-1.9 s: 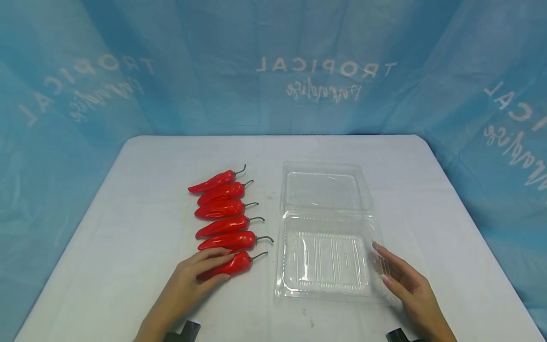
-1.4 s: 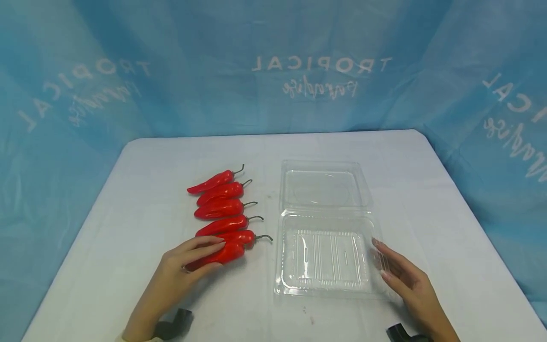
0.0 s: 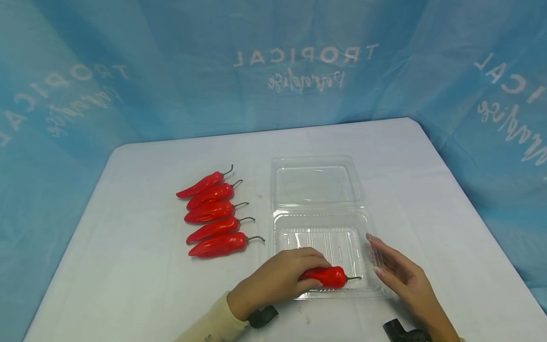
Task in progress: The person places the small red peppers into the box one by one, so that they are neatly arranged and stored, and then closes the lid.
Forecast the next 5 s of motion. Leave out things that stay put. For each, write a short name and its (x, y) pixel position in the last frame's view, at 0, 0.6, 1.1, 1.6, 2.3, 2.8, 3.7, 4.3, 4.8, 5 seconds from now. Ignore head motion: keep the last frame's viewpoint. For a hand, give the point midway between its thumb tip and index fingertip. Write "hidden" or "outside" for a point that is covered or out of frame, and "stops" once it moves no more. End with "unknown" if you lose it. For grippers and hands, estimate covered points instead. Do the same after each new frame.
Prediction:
red chili pepper: (325, 276) (319, 275) (308, 272) stops
red chili pepper: (220, 245) (220, 245) (220, 245) (221, 244) (224, 250) (223, 247) (294, 233) (317, 251) (317, 254) (312, 254)
left hand: (320, 275) (314, 273) (235, 230) (213, 239) (222, 251) (220, 246) (288, 233) (310, 250) (310, 251) (301, 239)

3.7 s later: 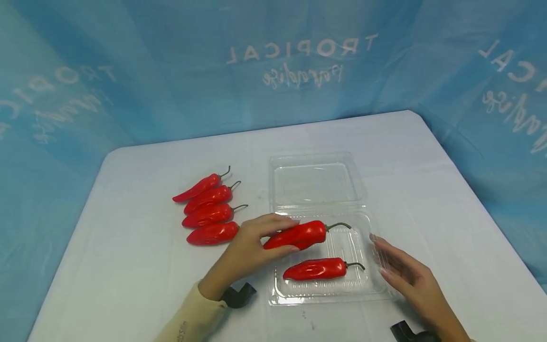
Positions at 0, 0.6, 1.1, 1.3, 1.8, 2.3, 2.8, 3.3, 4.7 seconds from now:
red chili pepper: (297, 236) (321, 253) (321, 255) (316, 256) stops
red chili pepper: (215, 234) (215, 234) (215, 234) (215, 234) (215, 234) (216, 232) (217, 230) (217, 230) (274, 211)
left hand: (291, 236) (314, 252) (314, 252) (304, 241) (216, 224) (201, 234) (204, 234) (201, 234) (255, 215)

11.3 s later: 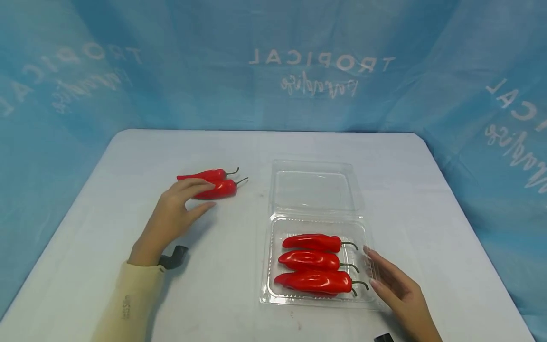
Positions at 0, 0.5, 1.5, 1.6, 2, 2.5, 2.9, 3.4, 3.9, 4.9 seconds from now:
red chili pepper: (215, 190) (214, 189) (216, 191) (216, 191) (220, 190) (238, 188) (291, 223) (316, 255) (319, 260) (317, 261)
left hand: (209, 198) (199, 191) (200, 196) (200, 196) (202, 195) (217, 194) (267, 226) (297, 255) (300, 261) (189, 172)

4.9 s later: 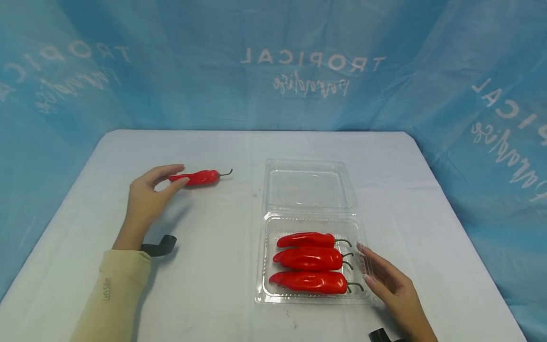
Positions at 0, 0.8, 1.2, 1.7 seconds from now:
left hand: (181, 172) (173, 181) (178, 183) (173, 178)

